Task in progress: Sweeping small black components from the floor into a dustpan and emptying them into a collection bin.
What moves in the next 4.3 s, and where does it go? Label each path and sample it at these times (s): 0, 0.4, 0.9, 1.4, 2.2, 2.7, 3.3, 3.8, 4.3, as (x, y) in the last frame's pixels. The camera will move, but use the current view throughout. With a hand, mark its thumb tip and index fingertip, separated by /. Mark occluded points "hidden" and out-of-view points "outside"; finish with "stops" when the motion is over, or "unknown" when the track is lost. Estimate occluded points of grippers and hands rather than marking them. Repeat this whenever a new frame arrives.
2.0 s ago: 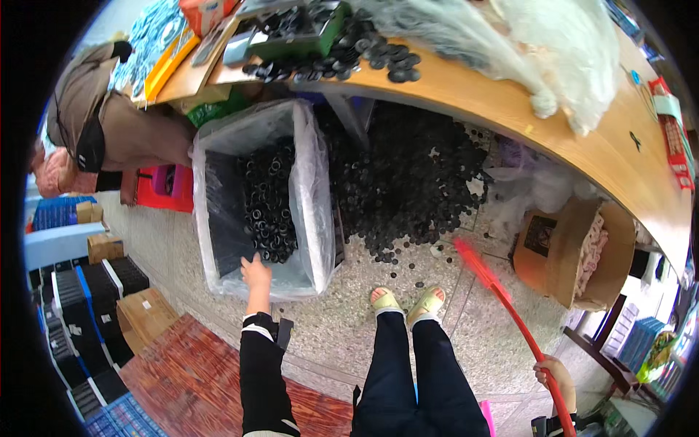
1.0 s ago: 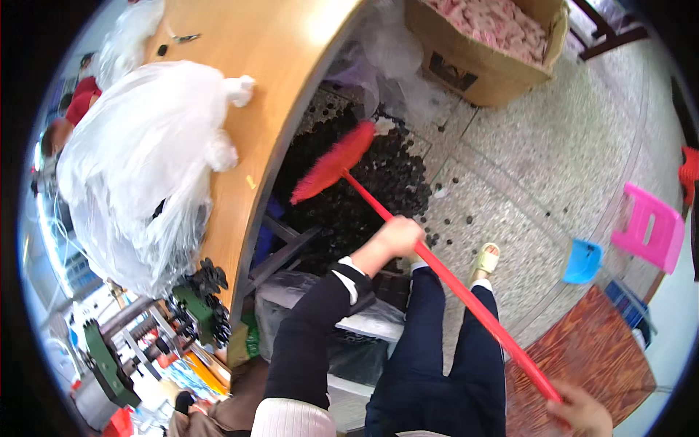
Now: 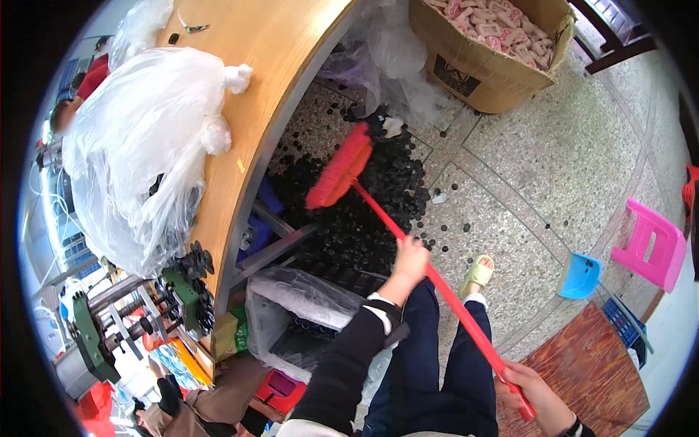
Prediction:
red broom: (402, 238) (472, 275) (315, 235) (432, 261) (463, 300) (447, 319) (589, 314) (595, 378) (570, 422)
bunch of small black discs: (388, 180) (462, 190) (462, 190) (462, 190) (462, 190) (462, 190) (495, 197) (484, 195) (484, 195)
left hand: (424, 261)/(420, 258) (494, 304)/(494, 303) (309, 211)/(308, 208) (428, 252)/(425, 250) (473, 290)/(469, 289) (441, 302)/(440, 302) (565, 294)/(561, 296) (584, 384)/(590, 366) (602, 371)/(608, 372)
right hand: (512, 371)/(498, 367) (573, 433)/(562, 430) (351, 297)/(344, 290) (526, 351)/(508, 338) (593, 388)/(581, 383) (526, 408)/(514, 388) (652, 375)/(643, 362) (604, 407)/(596, 398) outside/(560, 430)

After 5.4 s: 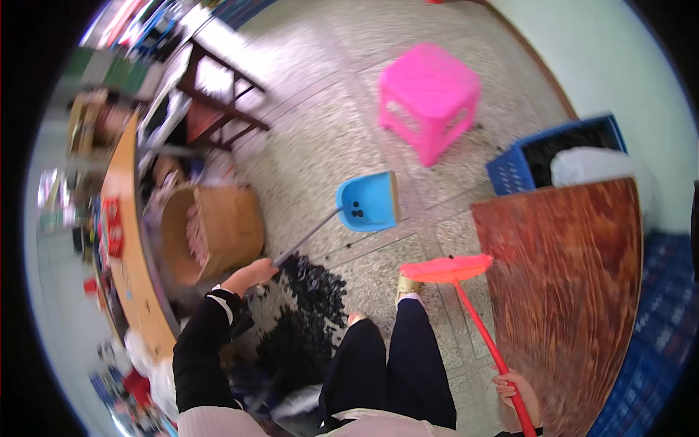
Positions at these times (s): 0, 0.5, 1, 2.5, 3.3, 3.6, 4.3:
red broom: (488, 341) (388, 290) (257, 305) (240, 280) (248, 301) (259, 309) (284, 350)
blue long-handled dustpan: (366, 203) (312, 302) (363, 348) (368, 337) stops
bunch of small black discs: (317, 290) (317, 290) (317, 290) (317, 290) (317, 290) (325, 304) (348, 332)
left hand: (277, 270)/(270, 272) (302, 402)/(307, 404) (361, 419)/(365, 420) (360, 411)/(365, 412) (361, 405)/(365, 406) (357, 404)/(361, 405) (356, 400)/(360, 401)
right hand: (502, 377)/(495, 367) (422, 305)/(409, 303) (256, 301)/(262, 308) (234, 276)/(240, 274) (251, 299)/(247, 296) (261, 309)/(256, 307) (282, 346)/(281, 346)

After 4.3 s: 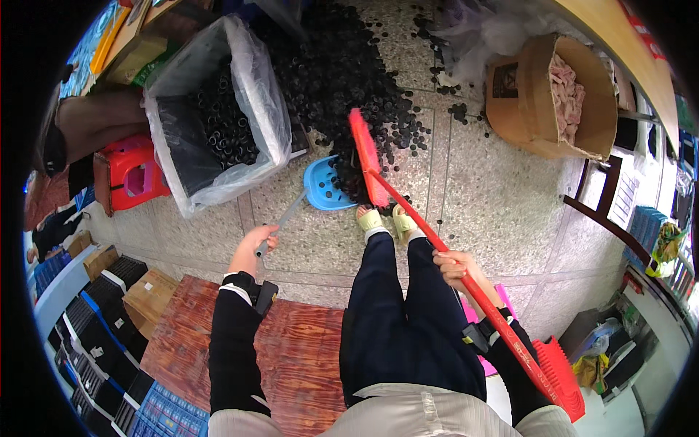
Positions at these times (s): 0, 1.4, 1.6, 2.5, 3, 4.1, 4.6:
red broom: (431, 237) (394, 86) (372, 66) (483, 45) (485, 20) (309, 196) (188, 272)
blue long-handled dustpan: (330, 185) (294, 203) (286, 211) (378, 228) (404, 201) (362, 292) (296, 321)
bunch of small black discs: (348, 177) (316, 194) (310, 195) (366, 189) (387, 184) (365, 254) (319, 288)
left hand: (277, 226)/(273, 231) (295, 304)/(298, 304) (339, 323)/(338, 308) (452, 288)/(455, 288) (473, 271)/(479, 263) (432, 310)/(436, 314) (347, 351)/(346, 350)
right hand: (444, 251)/(445, 254) (423, 108)/(423, 107) (413, 52)/(416, 58) (488, 42)/(495, 40) (488, 20)/(492, 18) (316, 190)/(313, 184) (189, 278)/(195, 271)

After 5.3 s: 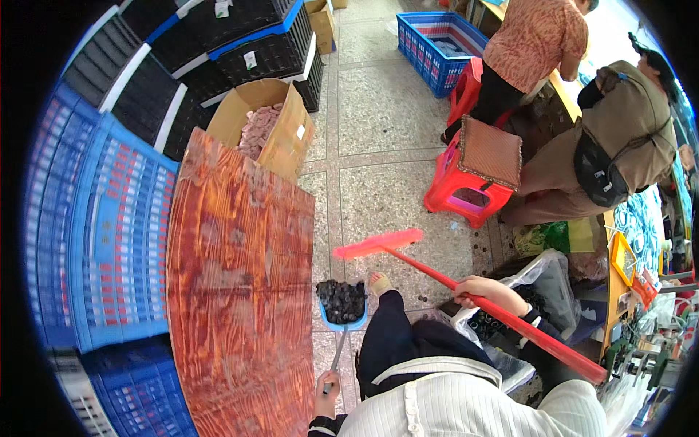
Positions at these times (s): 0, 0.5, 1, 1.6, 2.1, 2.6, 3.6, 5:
red broom: (453, 286) (414, 137) (390, 113) (390, 195) (398, 298) (418, 386) outside (431, 423)
blue long-handled dustpan: (343, 307) (327, 209) (327, 167) (313, 222) (308, 282) (323, 331) (353, 415) (343, 418)
bunch of small black discs: (342, 300) (328, 203) (327, 163) (315, 216) (311, 276) (325, 325) (357, 411) (345, 413)
left hand: (331, 381)/(332, 375) (300, 273)/(304, 273) (288, 217)/(291, 211) (269, 281)/(271, 284) (260, 335)/(260, 336) (277, 371)/(278, 373) (308, 428)/(311, 429) outside
right hand: (454, 297)/(451, 296) (420, 145)/(420, 145) (386, 114)/(387, 116) (386, 197)/(387, 201) (391, 300)/(392, 302) (413, 390)/(414, 392) outside (427, 428)/(425, 426)

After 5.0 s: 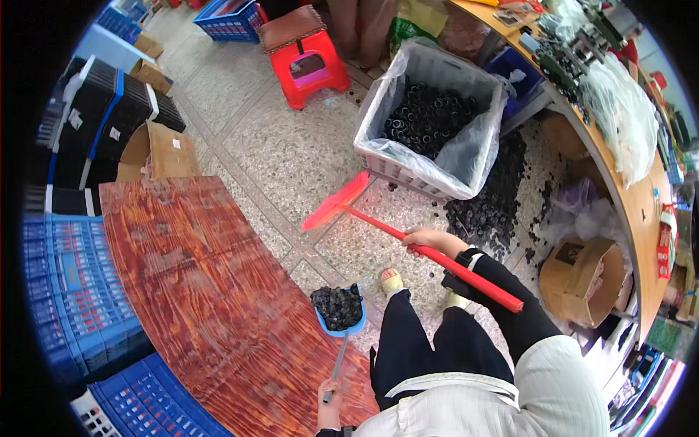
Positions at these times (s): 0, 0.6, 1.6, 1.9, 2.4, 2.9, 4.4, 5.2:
red broom: (404, 237) (517, 309) (559, 279) (556, 279) (558, 338) (551, 378) (540, 381) (582, 307)
blue long-handled dustpan: (341, 312) (367, 296) (453, 281) (465, 274) (474, 276) (476, 316) (493, 300) (501, 255)
bunch of small black discs: (337, 306) (366, 288) (456, 277) (469, 269) (478, 272) (479, 311) (495, 293) (504, 251)
left hand: (326, 379)/(330, 378) (342, 354)/(345, 353) (403, 329)/(406, 330) (416, 316)/(420, 316) (428, 317)/(431, 317) (438, 349)/(439, 347) (479, 326)/(477, 326) (485, 295)/(482, 298)
right hand: (405, 245)/(404, 247) (520, 320)/(514, 316) (561, 285)/(556, 286) (554, 287)/(551, 284) (555, 348)/(554, 341) (549, 390)/(548, 381) (538, 396)/(538, 389) (582, 319)/(579, 317)

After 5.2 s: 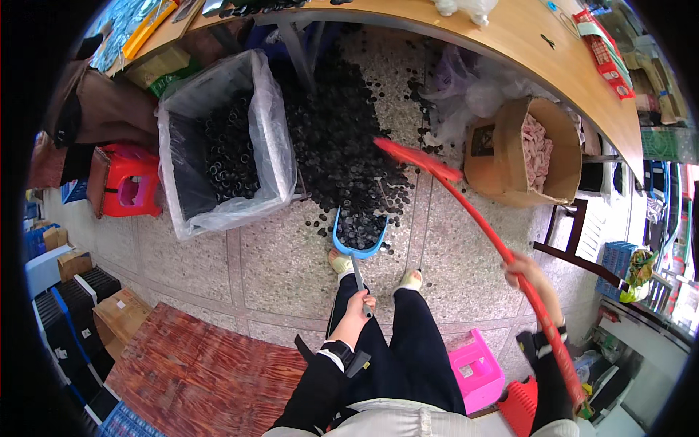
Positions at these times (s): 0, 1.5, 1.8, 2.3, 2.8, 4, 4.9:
red broom: (500, 246) (400, 176) (402, 185) (434, 245) (449, 238) (463, 335) (483, 381)
blue long-handled dustpan: (359, 234) (361, 226) (353, 231) (362, 233) (366, 234) (357, 242) (367, 258)
bunch of small black discs: (360, 226) (360, 218) (353, 224) (362, 225) (367, 226) (359, 235) (368, 255)
left hand: (364, 290)/(362, 296) (361, 293)/(358, 299) (362, 295)/(359, 300) (362, 293)/(359, 299) (353, 294)/(350, 300) (335, 329)/(333, 327) (322, 333)/(325, 330)
right hand: (506, 266)/(502, 260) (386, 184)/(387, 185) (390, 190)/(393, 190) (427, 250)/(421, 247) (448, 250)/(440, 244) (474, 377)/(465, 359) (486, 381)/(482, 376)

